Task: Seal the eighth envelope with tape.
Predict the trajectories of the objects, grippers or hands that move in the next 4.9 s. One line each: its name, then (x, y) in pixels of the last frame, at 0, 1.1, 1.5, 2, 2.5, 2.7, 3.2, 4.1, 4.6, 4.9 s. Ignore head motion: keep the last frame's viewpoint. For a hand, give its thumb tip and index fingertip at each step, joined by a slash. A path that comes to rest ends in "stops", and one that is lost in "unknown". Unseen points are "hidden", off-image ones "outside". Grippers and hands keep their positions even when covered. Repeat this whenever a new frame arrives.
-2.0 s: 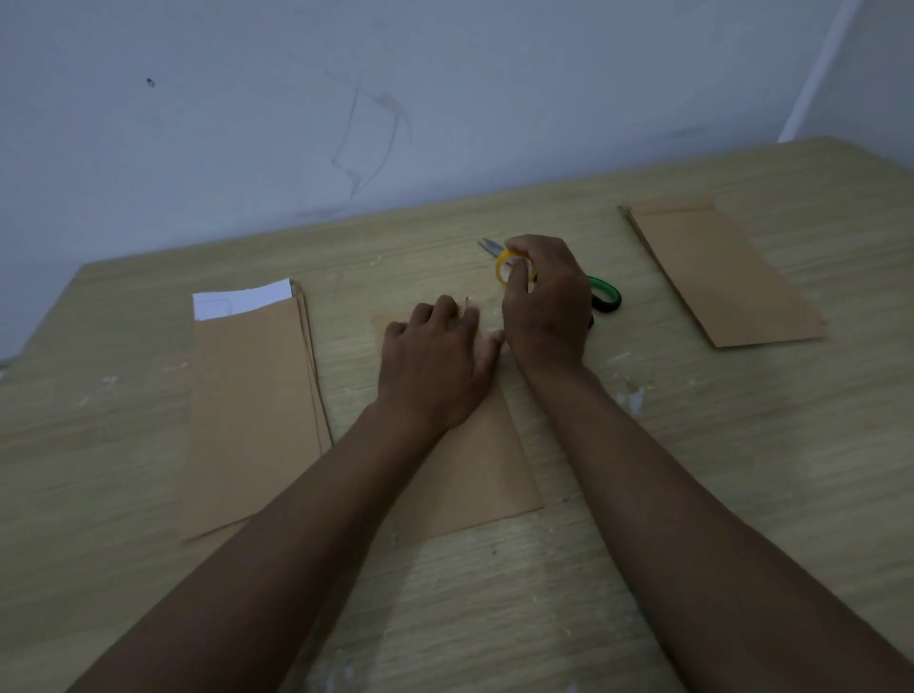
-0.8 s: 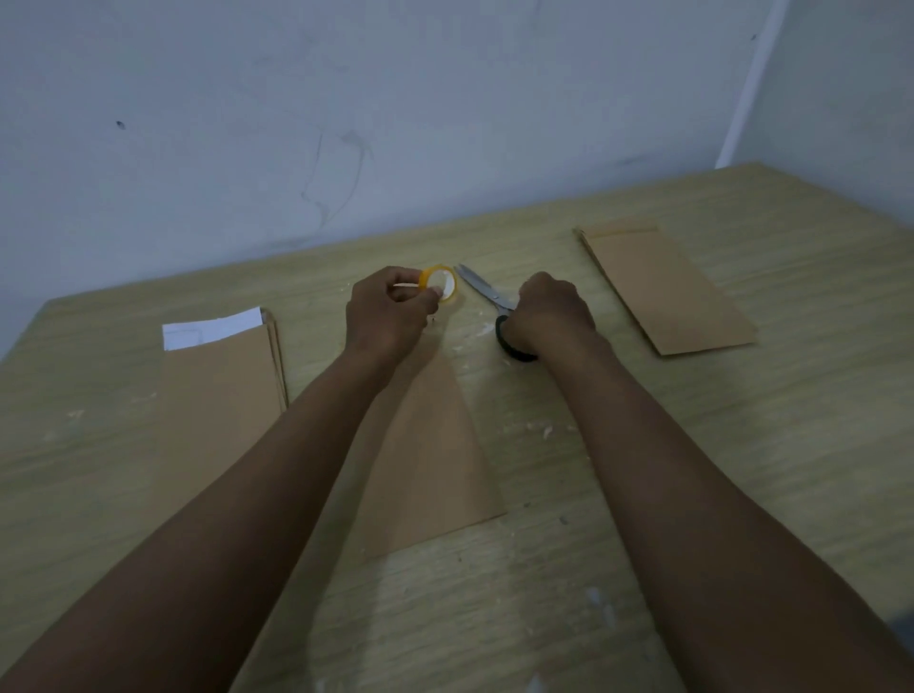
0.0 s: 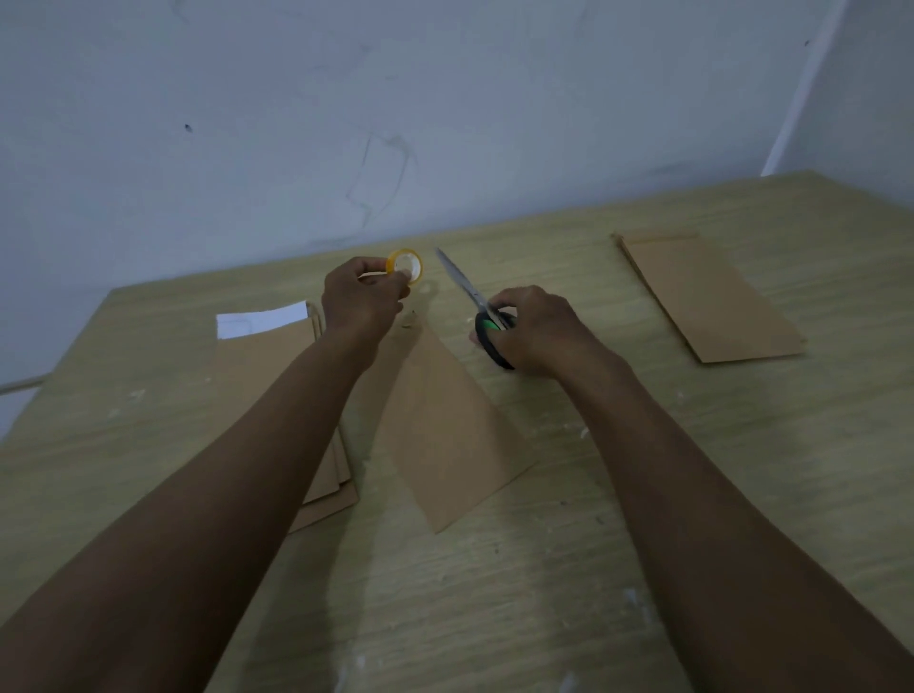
yellow tape roll: (404, 266) (382, 257) (394, 256) (389, 256) (389, 255) (391, 256) (409, 271) (424, 282) (415, 270) (408, 286)
green and black scissors: (487, 310) (482, 319) (454, 329) (445, 324) (444, 323) (449, 316) (490, 296) (501, 303) stops
brown envelope: (436, 414) (445, 382) (446, 385) (447, 387) (445, 382) (447, 383) (438, 409) stops
left hand: (404, 270)/(395, 268) (385, 263)/(372, 261) (398, 261)/(385, 260) (399, 252)/(386, 263) (398, 246)/(391, 261) (399, 246)/(395, 262) (425, 264)/(423, 274) (417, 300)/(423, 285) (387, 295)/(376, 282) (392, 306)/(371, 294)
right hand: (475, 324)/(483, 317) (474, 339)/(478, 333) (446, 347)/(456, 328) (440, 340)/(449, 323) (437, 338)/(448, 328) (446, 328)/(459, 327) (484, 312)/(505, 291) (424, 281)/(415, 266) (419, 262)/(408, 244) (414, 278)/(411, 270)

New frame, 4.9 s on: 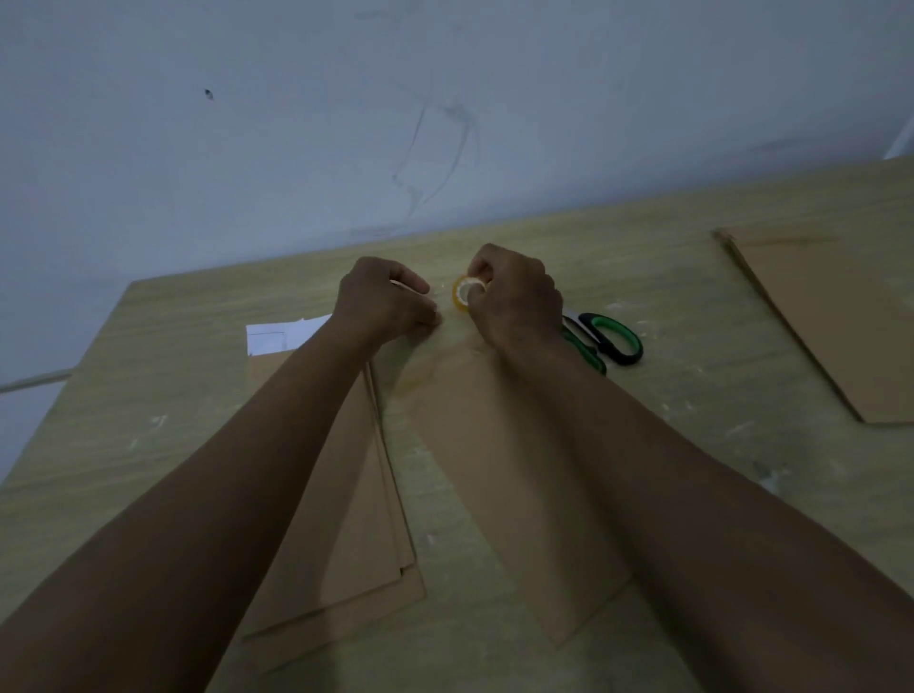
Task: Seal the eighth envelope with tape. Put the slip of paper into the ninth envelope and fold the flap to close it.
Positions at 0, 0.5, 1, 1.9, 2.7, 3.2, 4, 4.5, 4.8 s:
brown envelope: (511, 479) (511, 479) (511, 479) (531, 431) (764, 317) (792, 319) (815, 305) stops
brown envelope: (331, 493) (331, 493) (331, 493) (331, 493) (331, 493) (331, 493) (331, 493) (262, 530) (248, 534)
left hand: (454, 324)/(426, 306) (441, 317)/(414, 305) (423, 312)/(418, 303) (460, 312)/(441, 313) (731, 250)/(684, 249) (794, 287)/(754, 287) (414, 313)/(394, 294) (293, 393)/(269, 406) (274, 396)/(240, 361)
right hand: (477, 286)/(474, 276) (466, 285)/(466, 275) (487, 284)/(473, 279) (494, 332)/(505, 263) (798, 266)/(808, 245) (864, 290)/(874, 266) (451, 294)/(449, 272) (321, 385)/(367, 369) (324, 387)/(346, 349)

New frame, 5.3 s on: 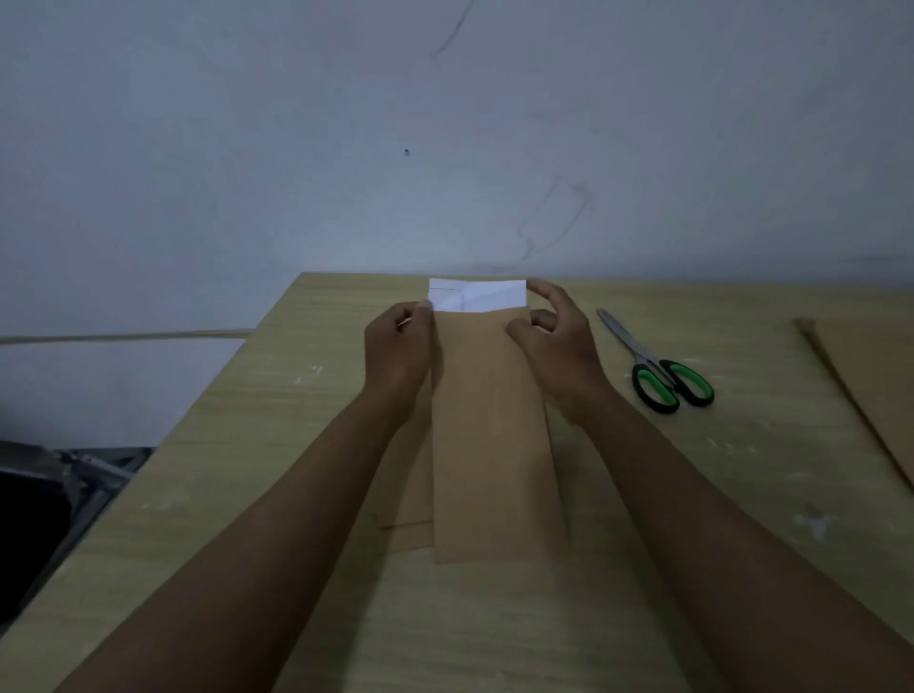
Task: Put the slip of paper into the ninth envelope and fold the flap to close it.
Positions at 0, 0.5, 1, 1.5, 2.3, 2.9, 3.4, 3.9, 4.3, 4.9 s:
brown envelope: (490, 426) (595, 464) (556, 469) (532, 463) (519, 427) (565, 440) (579, 435) (583, 425) (591, 404) (606, 366)
white paper slip: (477, 296) (554, 328) (528, 335) (522, 335) (519, 330) (536, 323) (544, 314) (546, 304) (553, 284) (560, 245)
left hand: (426, 305)/(441, 315) (532, 309)/(540, 327) (515, 325)/(517, 333) (515, 317)/(524, 323) (518, 305)/(519, 314) (542, 304)/(544, 313) (541, 294)/(547, 301) (547, 285)/(557, 292) (556, 263)/(560, 269) (567, 216)/(564, 227)
right hand: (511, 318)/(522, 280) (588, 323)/(571, 307) (549, 325)/(543, 323) (536, 319)/(536, 325) (521, 307)/(523, 314) (547, 333)/(550, 321) (552, 335)/(560, 331) (561, 314)/(570, 311) (581, 273)/(588, 291) (597, 233)/(603, 248)

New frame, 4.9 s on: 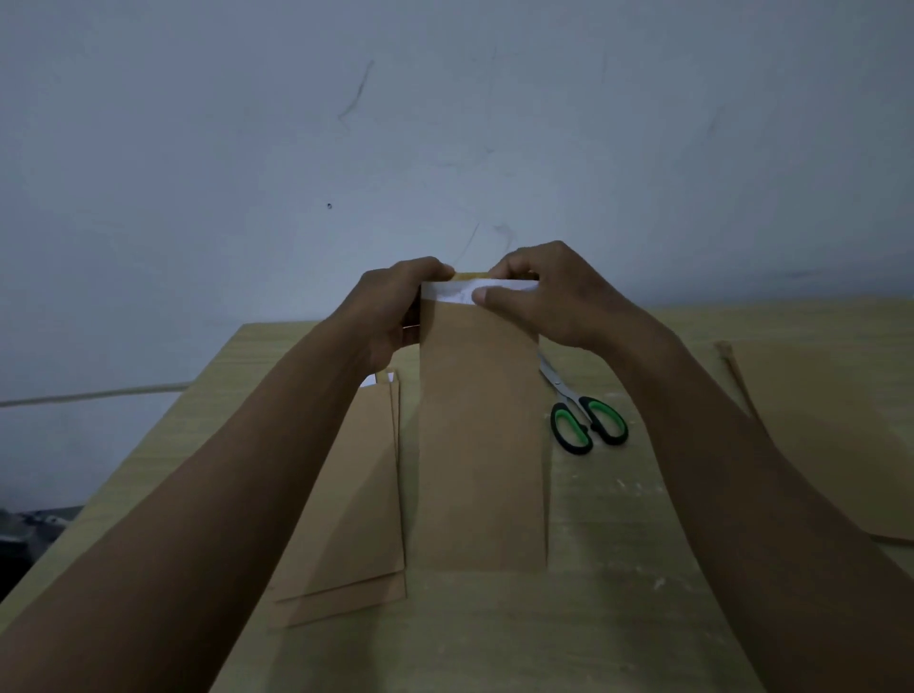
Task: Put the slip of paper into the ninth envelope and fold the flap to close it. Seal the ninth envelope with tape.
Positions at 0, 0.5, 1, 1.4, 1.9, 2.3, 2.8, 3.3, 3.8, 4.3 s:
brown envelope: (480, 426) (462, 417) (481, 409) (508, 419) (515, 426) (485, 448) (521, 479) (535, 524) (536, 542) (531, 537)
left hand: (450, 273)/(452, 282) (439, 256)/(447, 266) (461, 286)/(440, 242) (458, 303)/(448, 311) (462, 299)/(463, 327) (451, 296)/(469, 299) (461, 354)/(472, 347) (481, 388)/(485, 381) (471, 416)/(475, 406) (449, 375)/(456, 364)
right hand: (473, 291)/(485, 302) (475, 302)/(492, 306) (477, 295)/(502, 311) (486, 306)/(498, 306) (475, 319)/(488, 317) (475, 343)/(492, 348) (505, 360)/(516, 354) (531, 384)/(518, 377) (533, 406)/(519, 397) (488, 363)/(501, 360)

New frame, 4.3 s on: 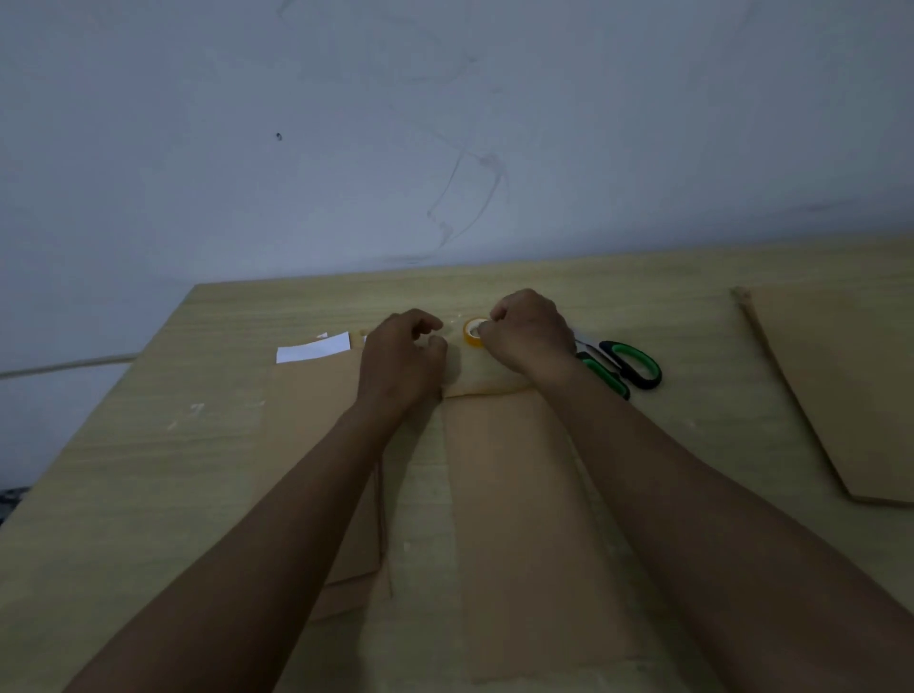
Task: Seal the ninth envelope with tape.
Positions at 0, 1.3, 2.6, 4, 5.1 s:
yellow tape roll: (478, 333) (502, 301) (505, 381) (507, 383) (529, 386)
left hand: (433, 338)/(440, 325) (456, 349)/(469, 354) (457, 404)/(442, 406) (460, 407)/(433, 399) (485, 424)/(466, 390)
right hand: (477, 322)/(492, 318) (510, 290)/(510, 270) (506, 373)/(492, 358) (507, 375)/(492, 357) (530, 377)/(516, 358)

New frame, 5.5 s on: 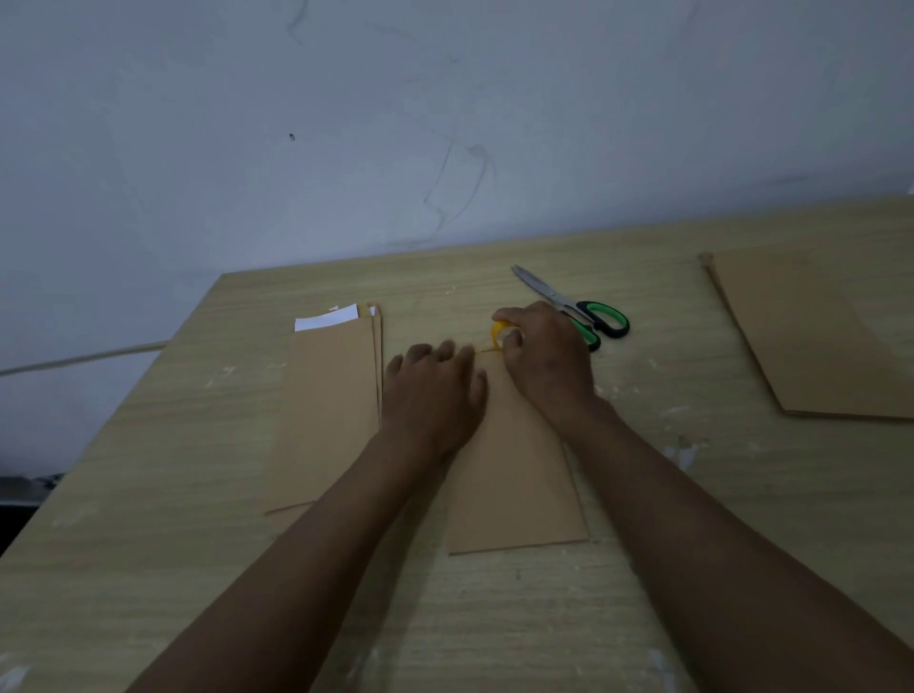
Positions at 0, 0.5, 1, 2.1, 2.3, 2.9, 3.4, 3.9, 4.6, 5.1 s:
yellow tape roll: (507, 334) (516, 332) (524, 330) (529, 329) (529, 327) (548, 319) (546, 324) (552, 320) (546, 323) (560, 313)
brown envelope: (510, 446) (515, 449) (516, 449) (499, 446) (501, 447) (501, 447) (511, 445) (487, 446) (494, 446) (486, 446)
left hand: (482, 370)/(467, 349) (496, 366)/(465, 363) (494, 366)/(477, 359) (506, 370)/(486, 350) (507, 369)/(483, 371) (521, 362)/(499, 353) (536, 362)/(514, 347) (526, 370)/(507, 346) (533, 364)/(515, 339) (530, 367)/(516, 330)
right hand: (513, 327)/(497, 308) (525, 328)/(511, 309) (535, 328)/(518, 304) (542, 327)/(526, 306) (541, 324)/(523, 302) (560, 316)/(545, 296) (553, 322)/(538, 302) (562, 314)/(546, 297) (551, 319)/(543, 298) (572, 307)/(558, 290)

